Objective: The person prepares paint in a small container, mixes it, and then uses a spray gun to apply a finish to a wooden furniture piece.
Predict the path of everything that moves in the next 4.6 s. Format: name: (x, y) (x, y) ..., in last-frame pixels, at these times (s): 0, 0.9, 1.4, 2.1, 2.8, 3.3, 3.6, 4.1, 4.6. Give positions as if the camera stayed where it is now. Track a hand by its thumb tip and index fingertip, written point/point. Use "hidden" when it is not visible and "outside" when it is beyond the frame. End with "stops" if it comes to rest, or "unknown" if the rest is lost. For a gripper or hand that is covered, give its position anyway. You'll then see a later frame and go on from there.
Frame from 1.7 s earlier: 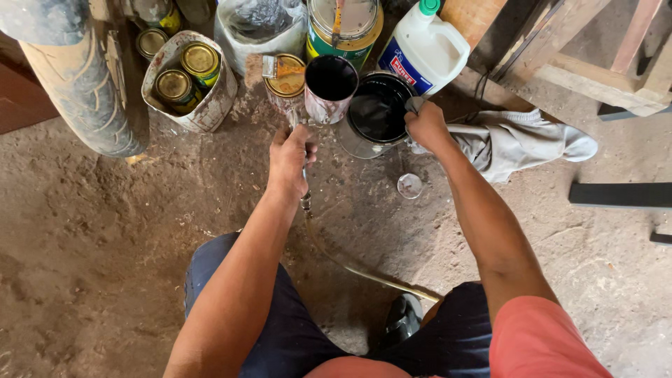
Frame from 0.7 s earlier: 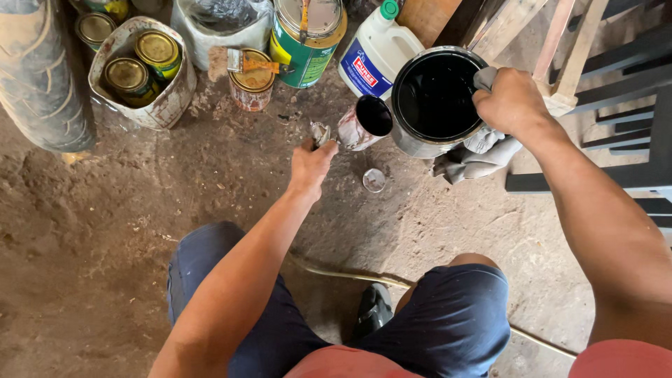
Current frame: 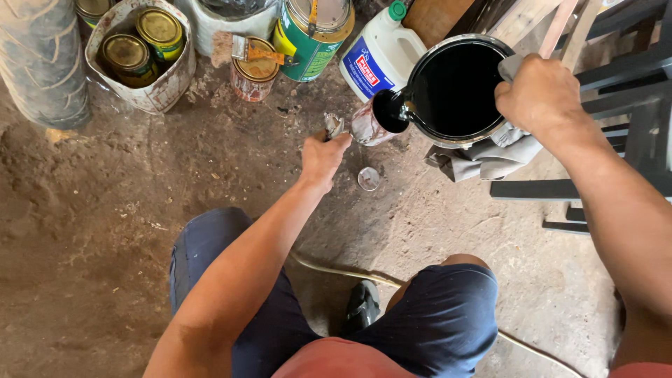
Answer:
metal spray gun with paint cup: (358, 126) (361, 125) (363, 125) (342, 111) (291, 89) (284, 82) (289, 85) (305, 88) (314, 92)
open metal can of black paint: (460, 92) (469, 89) (468, 89) (439, 90) (342, 92) (350, 87) stops
gray cloth rag: (488, 156) (463, 163) (463, 161) (430, 170) (376, 156) (390, 142) (463, 132) (477, 125) (450, 128)
yellow air hose: (355, 272) (353, 274) (352, 273) (347, 271) (342, 254) (340, 248) (348, 246) (359, 239) (358, 240)
left hand: (347, 136)/(344, 140) (350, 135)/(344, 135) (353, 135)/(341, 133) (331, 126)/(331, 127) (283, 109)/(286, 114) (279, 102)/(281, 104) (286, 103)/(287, 107) (300, 107)/(299, 112) (308, 110)/(308, 113)
right hand: (504, 88)/(529, 81) (514, 84)/(544, 80) (516, 84)/(547, 77) (483, 92)/(492, 94) (368, 96)/(368, 102) (410, 92)/(415, 110) (527, 87)/(539, 97) (505, 95)/(535, 97) (355, 175)/(373, 161)

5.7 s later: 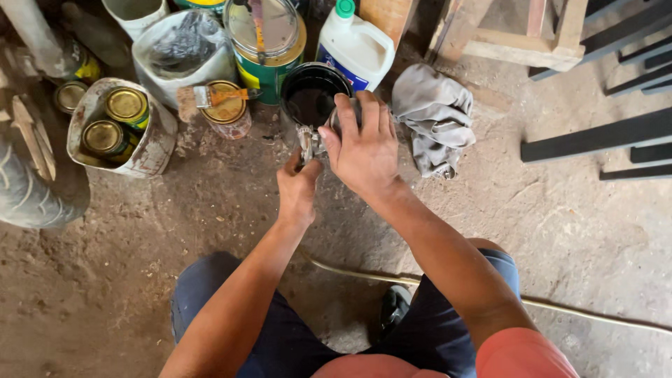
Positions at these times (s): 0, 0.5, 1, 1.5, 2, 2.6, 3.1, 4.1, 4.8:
metal spray gun with paint cup: (312, 142) (327, 146) (349, 159) (428, 181) (591, 129) hidden hidden hidden hidden
gray cloth rag: (434, 116) (434, 116) (451, 117) (460, 132) (482, 88) (482, 88) (482, 88) (482, 88) hidden
round spray gun cup lid: (359, 119) (393, 118) (438, 129) (578, 156) outside hidden hidden hidden hidden
yellow air hose: (378, 276) (394, 278) (422, 275) (458, 273) outside hidden hidden hidden hidden
left hand: (316, 163)/(318, 148) (320, 162)/(319, 166) (345, 167)/(343, 168) (421, 178)/(421, 177) (600, 146)/(598, 129) unknown
right hand: (320, 128)/(339, 94) (428, 86)/(467, 49) (472, 102)/(467, 97) (470, 101)/(447, 101) (515, 198)/(522, 184) unknown

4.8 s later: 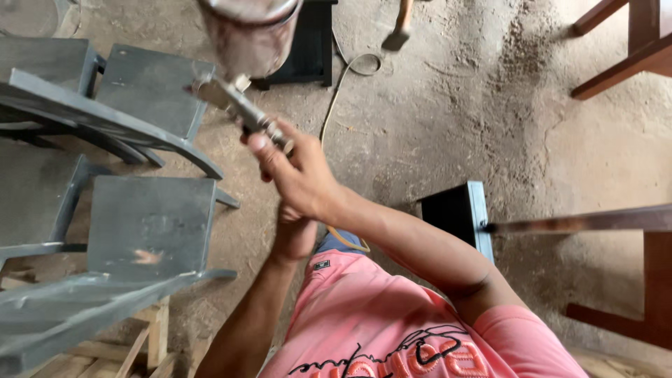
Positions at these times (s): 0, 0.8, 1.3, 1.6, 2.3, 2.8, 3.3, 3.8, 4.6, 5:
metal spray gun with paint cup: (236, 97) outside outside outside outside outside outside outside outside outside
round spray gun cup lid: (252, 6) hidden hidden hidden outside outside outside outside outside outside
yellow air hose: (328, 121) (378, 79) outside outside outside outside outside outside outside outside
left hand: (330, 204)/(321, 194) (345, 140)/(338, 146) outside outside outside outside outside outside outside outside
right hand: (253, 137)/(247, 130) outside outside outside outside outside outside outside outside outside

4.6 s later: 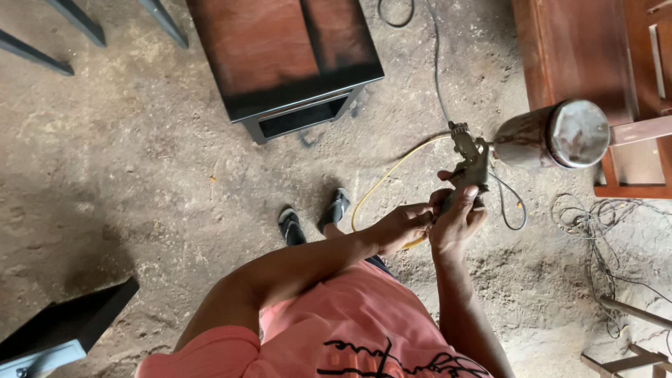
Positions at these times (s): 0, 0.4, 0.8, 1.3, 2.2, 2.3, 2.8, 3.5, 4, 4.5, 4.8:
metal spray gun with paint cup: (478, 155) (513, 103) (446, 93) (365, 104) (309, 108) (326, 104) (393, 82) (291, 107) (306, 100) (392, 80) (392, 89)
round spray gun cup lid: (579, 133) (614, 79) (499, 57) (397, 70) (324, 70) (344, 62) (421, 42) (302, 67) (320, 60) (418, 39) (427, 49)
yellow air hose: (383, 178) (394, 167) (347, 154) (305, 172) (292, 169) (298, 164) (317, 153) (283, 168) (287, 165) (318, 159) (326, 146)
left hand: (431, 218)/(434, 212) (395, 218)/(394, 213) (332, 209)/(331, 204) (286, 217)/(286, 214) (269, 221)/(271, 217) (274, 217)/(278, 213) (299, 199)/(298, 196) (251, 220)/(252, 219) (252, 214)/(255, 213) (299, 197)/(300, 194) (317, 176)/(320, 158)
right hand: (478, 185)/(443, 181) (512, 137)/(484, 130) (445, 112)/(429, 115) (366, 117)/(360, 125) (310, 127)/(314, 136) (327, 121)/(331, 132) (385, 93)/(387, 106) (291, 125)/(299, 135) (305, 118)/(313, 123) (385, 89)/(388, 102) (379, 106)/(378, 111)

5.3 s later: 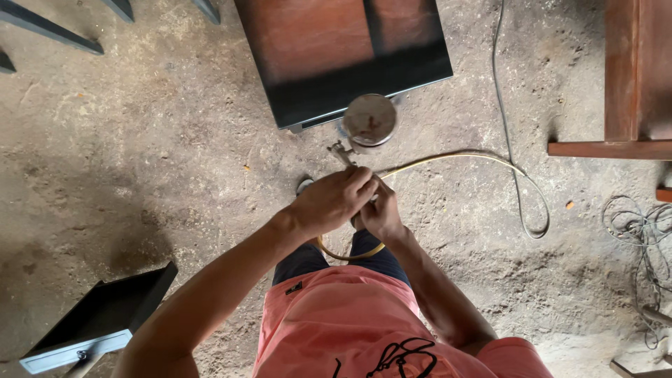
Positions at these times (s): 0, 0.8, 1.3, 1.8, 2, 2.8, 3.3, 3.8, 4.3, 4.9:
metal spray gun with paint cup: (349, 152) (519, 53) (348, 99) (347, 95) (394, 80) (431, 73) (327, 100) (376, 78) (471, 48) (368, 69)
round spray gun cup lid: (370, 118) (363, 72) (359, 40) (354, 41) (410, 25) (461, 21) (332, 45) (388, 23) outside (381, 13)
yellow air hose: (410, 165) (381, 217) (339, 240) (343, 227) (365, 217) (371, 204) (332, 229) (358, 210) (379, 185) (345, 207)
left hand: (358, 191)/(368, 179) (309, 240)/(309, 237) (252, 241)/(248, 250) (261, 224)/(258, 237) (291, 214)/(284, 222) (310, 203)/(301, 205) (251, 208)/(244, 215) (282, 195)/(277, 201) (335, 186)/(329, 188) (274, 196)/(270, 197)
right hand: (367, 193)/(360, 188) (513, 93)/(477, 83) (357, 122)/(351, 131) (355, 113)/(353, 114) (395, 98)/(395, 106) (429, 88)/(429, 98) (332, 117)/(335, 123) (377, 94)/(378, 102) (461, 60)/(463, 74) (366, 85)/(372, 96)

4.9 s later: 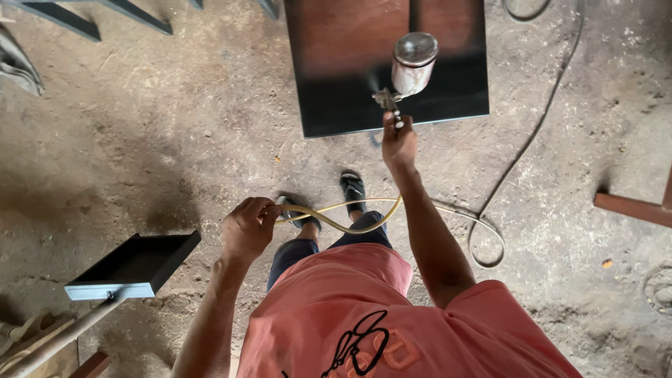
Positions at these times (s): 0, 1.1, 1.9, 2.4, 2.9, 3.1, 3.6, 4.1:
metal spray gun with paint cup: (394, 100) (490, 86) (357, 97) (372, 90) (489, 77) (512, 70) (400, 82) (317, 79)
round spray gun cup lid: (416, 48) (535, 37) (368, 45) (384, 38) (530, 23) (564, 15) (426, 30) (324, 26)
yellow air hose: (341, 228) (380, 208) (334, 226) (343, 219) (381, 200) (378, 194) (323, 204) (292, 200)
left hand: (277, 207)/(272, 207) (332, 199)/(325, 198) (275, 196)/(270, 195) (286, 192)/(281, 191) (330, 187)/(325, 184) (336, 189)/(329, 188) (266, 180)/(255, 179) (228, 167)/(220, 167)
right hand: (387, 115)/(394, 125) (481, 100)/(486, 107) (353, 113)/(361, 121) (366, 107)/(376, 113) (480, 90)/(482, 96) (495, 78)/(497, 94) (390, 95)/(398, 109) (318, 99)/(330, 108)

